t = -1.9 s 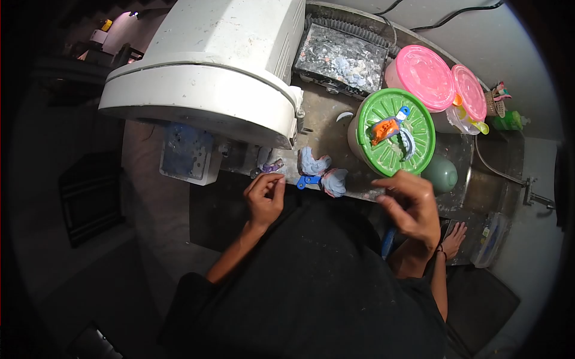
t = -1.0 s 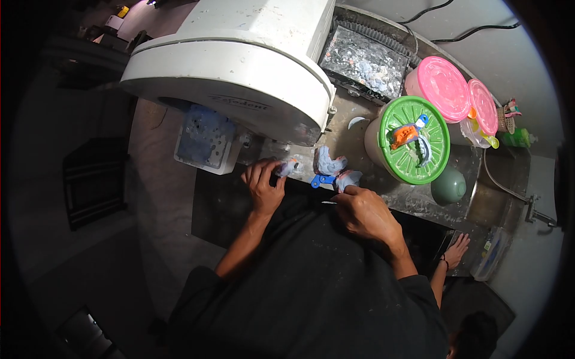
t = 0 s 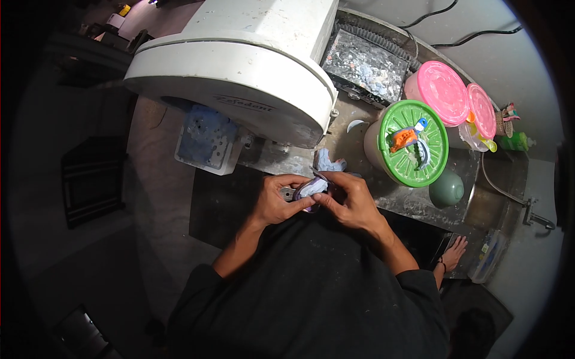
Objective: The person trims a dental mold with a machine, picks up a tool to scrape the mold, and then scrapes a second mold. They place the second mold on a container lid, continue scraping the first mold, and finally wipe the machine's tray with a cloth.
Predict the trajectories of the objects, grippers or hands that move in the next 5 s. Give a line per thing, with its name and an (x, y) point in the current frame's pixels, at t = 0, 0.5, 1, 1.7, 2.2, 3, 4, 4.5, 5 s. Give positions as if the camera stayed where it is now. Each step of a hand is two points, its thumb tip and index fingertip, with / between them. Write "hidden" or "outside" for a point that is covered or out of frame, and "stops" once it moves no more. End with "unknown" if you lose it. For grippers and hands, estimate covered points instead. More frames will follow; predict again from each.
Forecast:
light blue plaster dental cast: (312, 188) (308, 183) (295, 176) (296, 179) (287, 173) (290, 171) (311, 171) stops
purple and orange dental impression tray: (305, 197) (306, 199) (303, 191) (308, 188) (300, 180) (301, 180) (300, 183) (302, 181) (311, 192)
thin metal scraping tool: (320, 174) (316, 170) (322, 183) (315, 199) (310, 193) (310, 189) (329, 168) (331, 169) (326, 171)
left hand: (312, 199)/(310, 183) (296, 177)/(315, 178) (283, 176)/(303, 165) (285, 171)/(298, 156) (272, 167)/(287, 152) (273, 165)/(290, 158) (280, 168)/(298, 157) (303, 175)/(305, 157) (309, 175)/(315, 167)
right hand: (320, 191)/(321, 177) (312, 188)/(315, 172) (336, 194)/(332, 186) (333, 214)/(333, 211) (325, 204)/(323, 202) (317, 199)/(318, 204) (320, 177)/(317, 180) (326, 179)/(322, 186) (323, 181)/(318, 193)

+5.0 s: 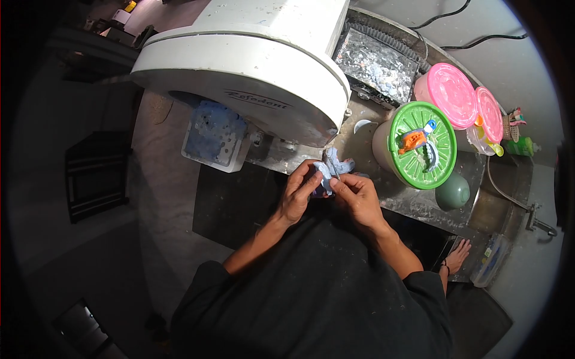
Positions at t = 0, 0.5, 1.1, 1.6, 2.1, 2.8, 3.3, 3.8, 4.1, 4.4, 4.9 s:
light blue plaster dental cast: (323, 172) (311, 177) (311, 184) (319, 176) (310, 174) (320, 169) (316, 172) (340, 166) (348, 152) (360, 129) (364, 131)
purple and orange dental impression tray: (319, 191) (323, 188) (330, 199) (441, 124) (420, 115) (417, 112) (367, 105) (367, 105) (367, 105) (367, 105) (363, 100)
thin metal scraping tool: (335, 171) (352, 173) (356, 188) (470, 109) (438, 103) (436, 104) (473, 155) hidden hidden hidden hidden
left hand: (318, 174)/(324, 166) (304, 170)/(320, 172) (305, 175)/(321, 177) (313, 170)/(327, 168) (304, 167)/(319, 163) (311, 166)/(320, 157) (306, 167)/(314, 162) (336, 165)/(343, 160) (342, 143)/(354, 134) (354, 126)/(362, 119) (356, 108)/(354, 105)
right hand: (332, 181)/(327, 193) (343, 179)/(343, 176) (348, 204)/(349, 198) (460, 121)/(456, 114) (438, 116)/(438, 117) (433, 115)/(438, 110) (471, 168)/(469, 164) (423, 176)/(428, 174) stops

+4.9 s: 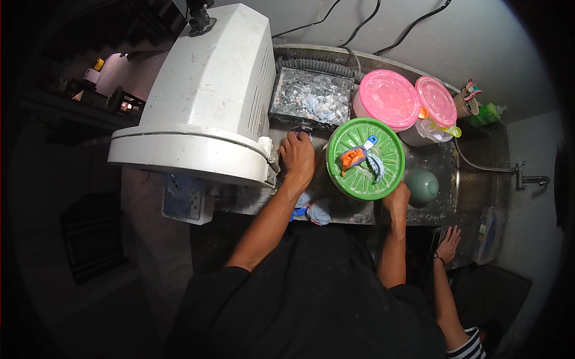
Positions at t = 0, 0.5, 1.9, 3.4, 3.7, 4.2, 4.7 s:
light blue plaster dental cast: (308, 162) (310, 164) hidden (183, 231) (173, 215) (181, 199) (185, 196)
purple and orange dental impression tray: (303, 134) (309, 144) (324, 109) hidden hidden hidden hidden
left hand: (302, 141)/(301, 138) (316, 163)/(311, 161) (313, 122)/(307, 118) (176, 243)/(195, 211) (128, 212)/(144, 202) (182, 124)/(191, 121) (181, 125)/(191, 122)
right hand: (383, 182)/(389, 179) (390, 186)/(393, 183) (516, 158)/(522, 163) (186, 241)/(183, 222) (174, 223)/(179, 215) (185, 207)/(184, 199) (189, 206)/(190, 197)

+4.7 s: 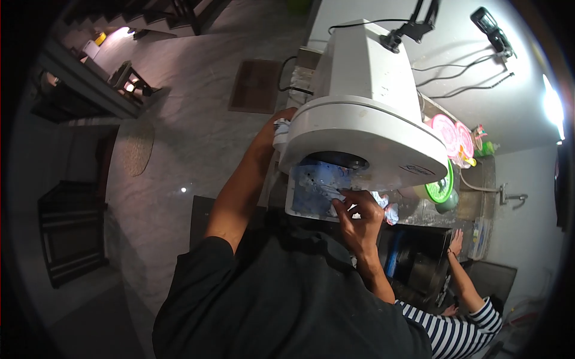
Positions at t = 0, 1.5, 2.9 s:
light blue plaster dental cast: (332, 192) (317, 171) (319, 164)
left hand: (305, 114)/(311, 114) (316, 189)/(312, 187) (302, 170)/(302, 164)
right hand: (337, 202)/(343, 193) (328, 193)/(326, 178) (318, 195)/(322, 173)

